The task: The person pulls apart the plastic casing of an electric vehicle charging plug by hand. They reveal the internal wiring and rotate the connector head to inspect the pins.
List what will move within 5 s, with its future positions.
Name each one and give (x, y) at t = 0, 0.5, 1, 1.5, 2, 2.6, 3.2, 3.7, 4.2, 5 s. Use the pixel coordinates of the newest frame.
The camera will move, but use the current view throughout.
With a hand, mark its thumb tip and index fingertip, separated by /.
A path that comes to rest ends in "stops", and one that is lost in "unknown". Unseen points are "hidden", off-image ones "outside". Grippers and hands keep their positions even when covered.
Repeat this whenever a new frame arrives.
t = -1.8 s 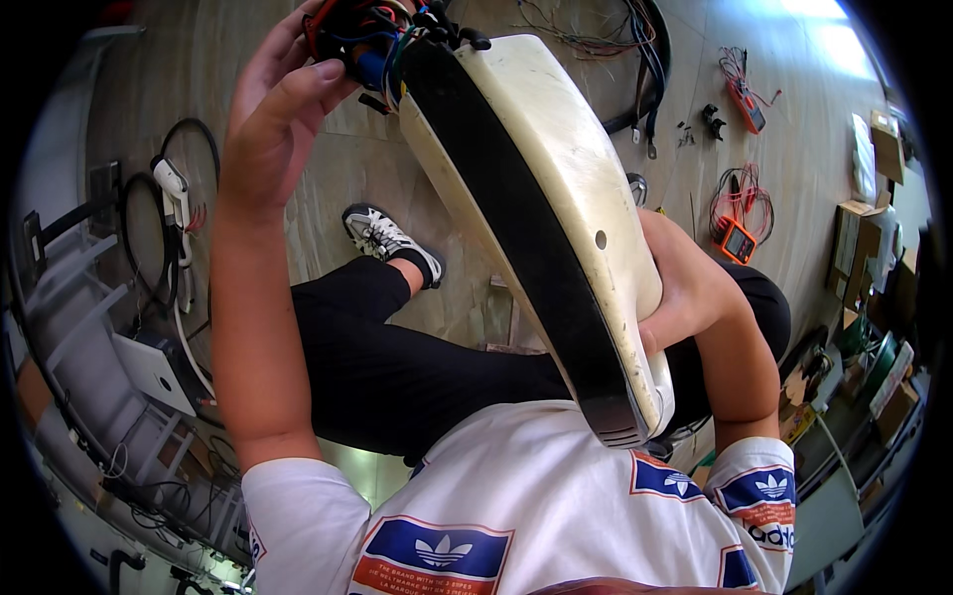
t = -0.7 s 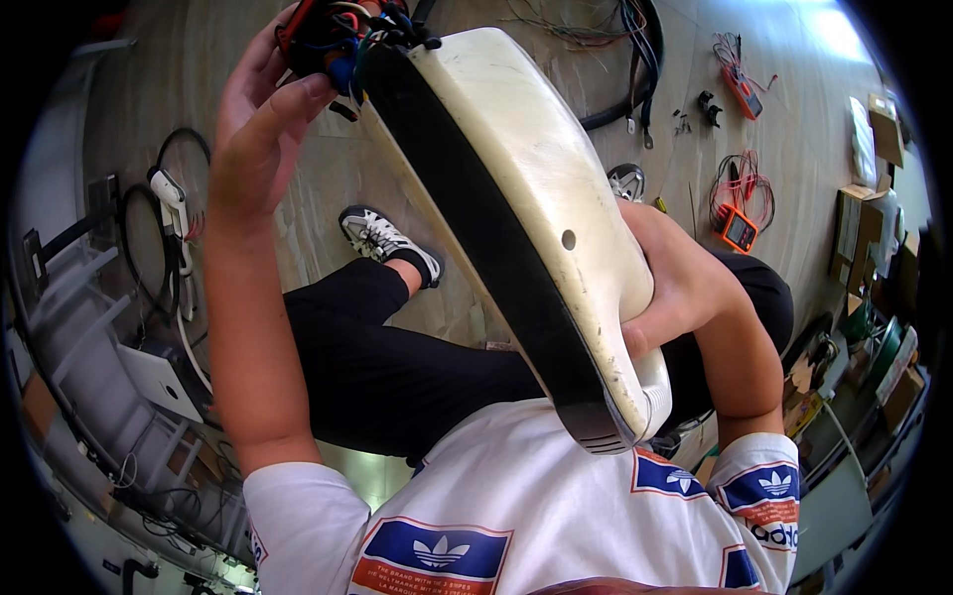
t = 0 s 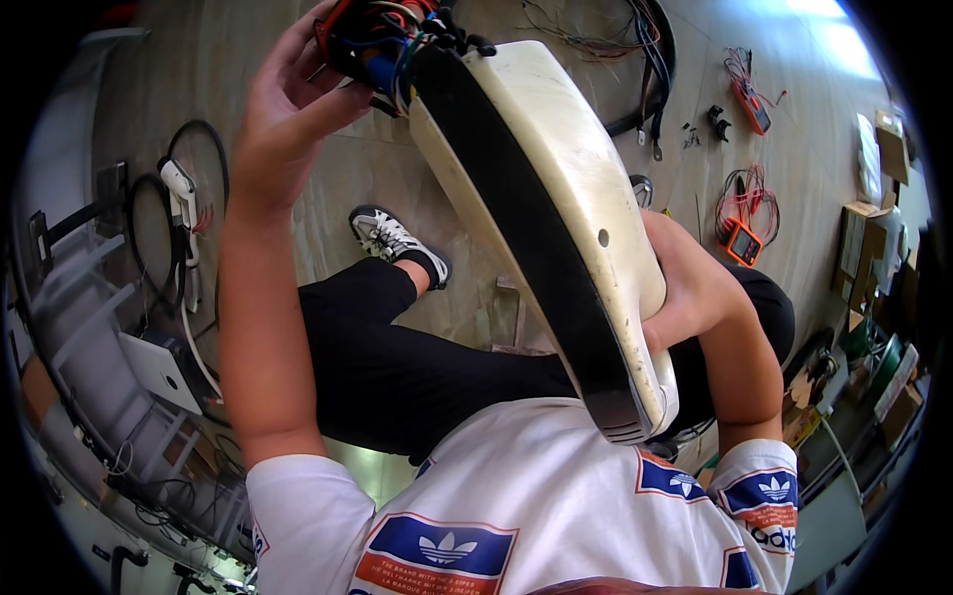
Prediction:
cream charging plug casing with black stripe: (546, 231) (504, 274) (319, 336) (297, 464) hidden hidden (322, 501) (326, 513) (338, 503) (325, 513)
black connector head with red seal: (369, 33) (415, 36) hidden hidden outside outside outside outside outside outside
left hand: (356, 89)/(348, 8) (370, 42)/(420, 43) unknown
right hand: (619, 348)/(558, 232) (569, 402)/(489, 306) (410, 434)/(379, 294) (320, 467)/(250, 404) (344, 489)/(277, 470) (354, 487)/(291, 488) (354, 497)/(289, 501) (355, 498)/(292, 506) stops

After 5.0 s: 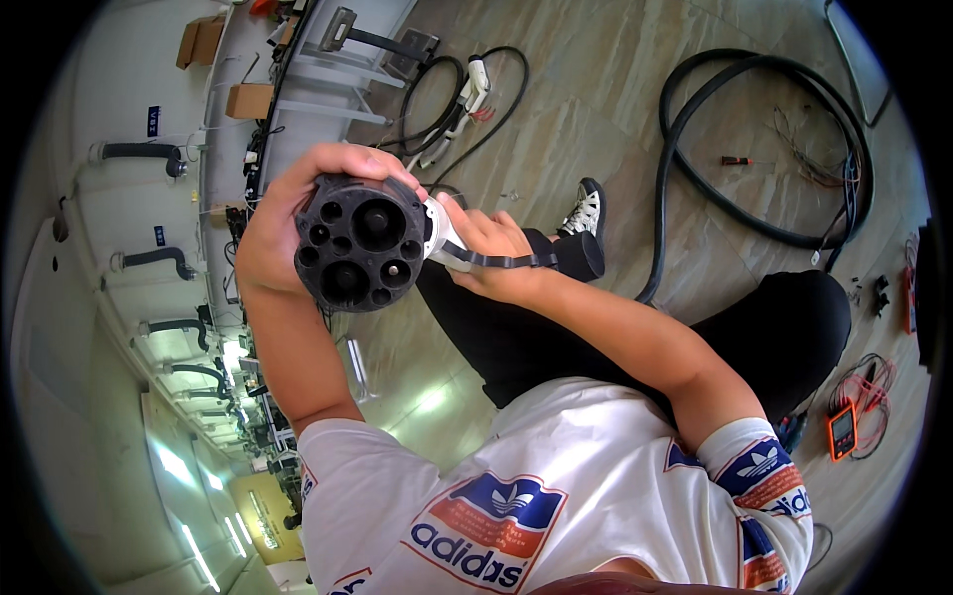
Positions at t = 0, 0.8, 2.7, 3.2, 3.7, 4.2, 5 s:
cream charging plug casing with black stripe: (441, 235) (450, 247) hidden hidden (455, 203) (487, 150) (811, 246)
black connector head with red seal: (362, 245) (377, 213) (459, 232) (482, 185) (526, 64) outside hidden
left hand: (365, 246)/(375, 175) (378, 296)/(389, 142) (458, 295)/(467, 158) (442, 282)/(480, 115) (485, 144)/(504, 16) (419, 107)/(446, 35) (675, 438)/(677, 361)
right hand: (460, 268)/(443, 198) (460, 271)/(444, 198) (472, 264)/(469, 185) (470, 272)/(470, 228) (464, 263)/(475, 190) (507, 251)/(489, 176) (750, 416)/(693, 216)

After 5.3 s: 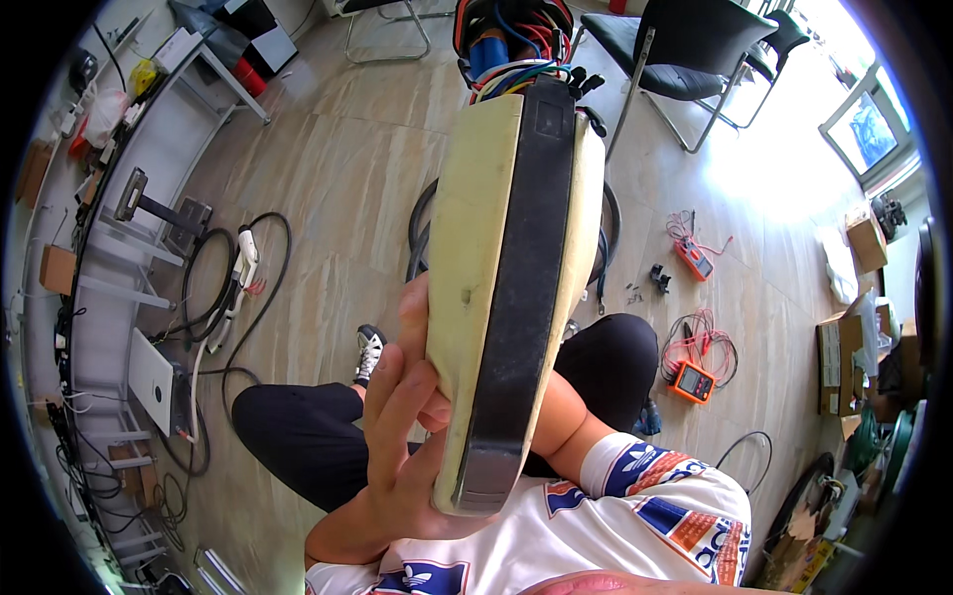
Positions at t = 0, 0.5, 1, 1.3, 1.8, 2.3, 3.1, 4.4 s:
cream charging plug casing with black stripe: (509, 290) (489, 283) (508, 294) (526, 290) (481, 309) (518, 351) (476, 319) (405, 217)
black connector head with red seal: (514, 27) (518, 24) (508, 28) (506, 31) (479, 41) (472, 31) (482, 36) (616, 123)
left hand: (504, 456)/(459, 403) (464, 466)/(428, 413) (481, 457)/(441, 415) (503, 469)/(450, 403) (481, 485)/(433, 424) (522, 504)/(488, 469) (468, 483)/(420, 439) (416, 379)/(413, 309)
right hand: (537, 410)/(425, 322) (517, 408)/(407, 322) (511, 414)/(404, 325) (517, 421)/(409, 326) (510, 424)/(402, 357) (479, 412)/(432, 409) (515, 435)/(394, 375) (366, 323)/(352, 236)

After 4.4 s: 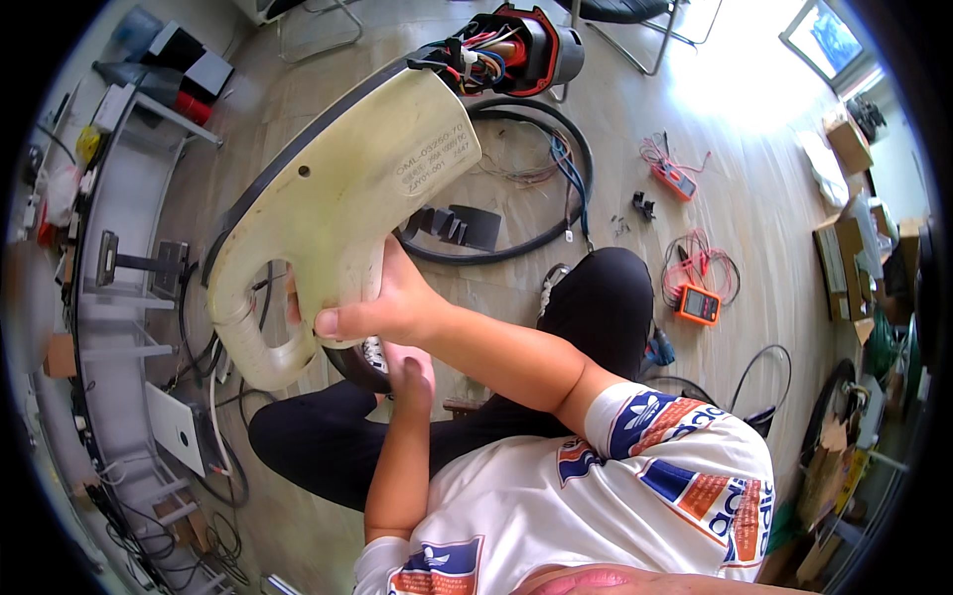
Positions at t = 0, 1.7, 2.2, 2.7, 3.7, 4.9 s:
cream charging plug casing with black stripe: (335, 208) (326, 93) (335, 103) (329, 98) (267, 205) (324, 180)
black connector head with red seal: (533, 51) (422, 110) (431, 111) (424, 115) (420, 169) (457, 181)
left hand: (401, 364)/(389, 293) (246, 145)/(258, 113) (246, 158)/(250, 128) (239, 151)/(246, 125) (136, 246)/(126, 186) (203, 232)/(199, 158)

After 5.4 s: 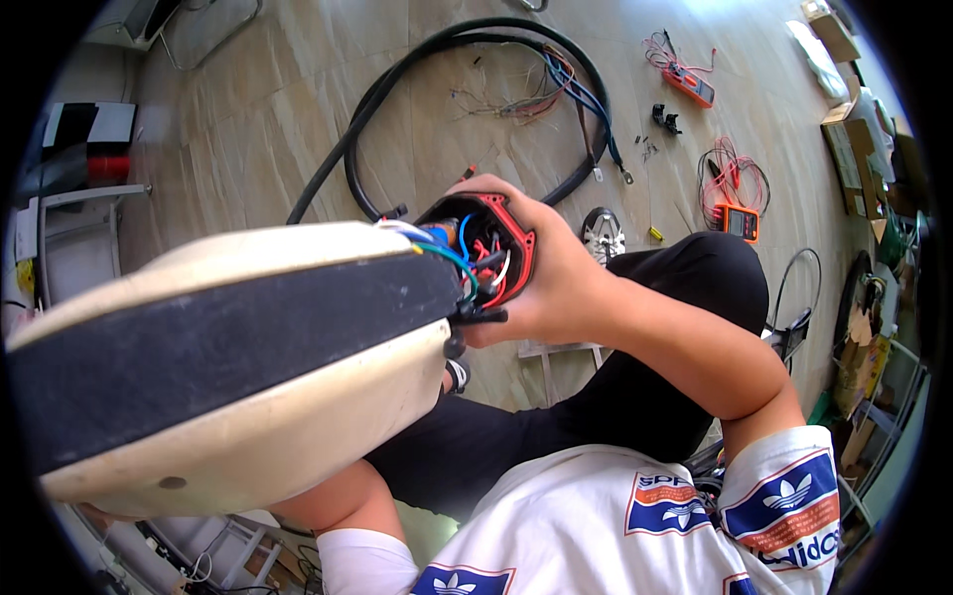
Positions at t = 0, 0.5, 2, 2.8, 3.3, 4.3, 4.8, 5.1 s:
cream charging plug casing with black stripe: (246, 364) (243, 436) (180, 256) (271, 129) (359, 94) (412, 32) (290, 101) (216, 160)
black connector head with red seal: (484, 250) (476, 262) (372, 193) (387, 115) (456, 122) (502, 80) (556, 59) (480, 69)
right hand: (462, 348)/(435, 212) (449, 331)/(444, 214) (414, 248)/(391, 129) (469, 307)/(456, 288) (455, 303)/(435, 280) (490, 225)/(483, 187) (538, 70)/(578, 2) (470, 115)/(512, 3)

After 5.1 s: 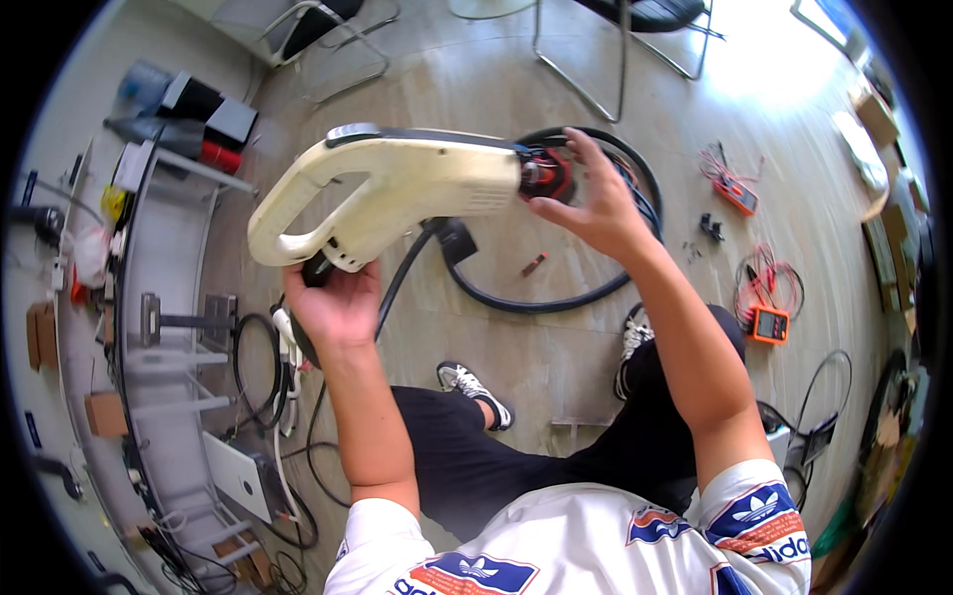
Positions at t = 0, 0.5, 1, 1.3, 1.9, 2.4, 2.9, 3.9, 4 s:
cream charging plug casing with black stripe: (380, 190) (290, 241) (254, 314) (269, 332) (285, 363) (286, 351) (286, 371) (287, 423) (287, 423)
black connector head with red seal: (548, 176) (476, 216) (430, 284) (459, 281) (480, 309) (473, 302) (473, 310) (468, 332) (468, 331)
left hand: (292, 247)/(319, 222) (212, 298)/(222, 272) (192, 348)/(195, 311) (186, 368)/(190, 331) (175, 349)/(177, 335) (171, 348)/(172, 339) (171, 342)/(173, 340) (180, 371)/(183, 363) (180, 370)/(182, 362)
right hand: (538, 205)/(573, 131) (456, 269)/(474, 165) (409, 356)/(421, 233) (439, 340)/(440, 241) (462, 360)/(455, 269) (481, 357)/(460, 254) (489, 353)/(458, 264) (496, 378)/(453, 278) (496, 378)/(453, 277)

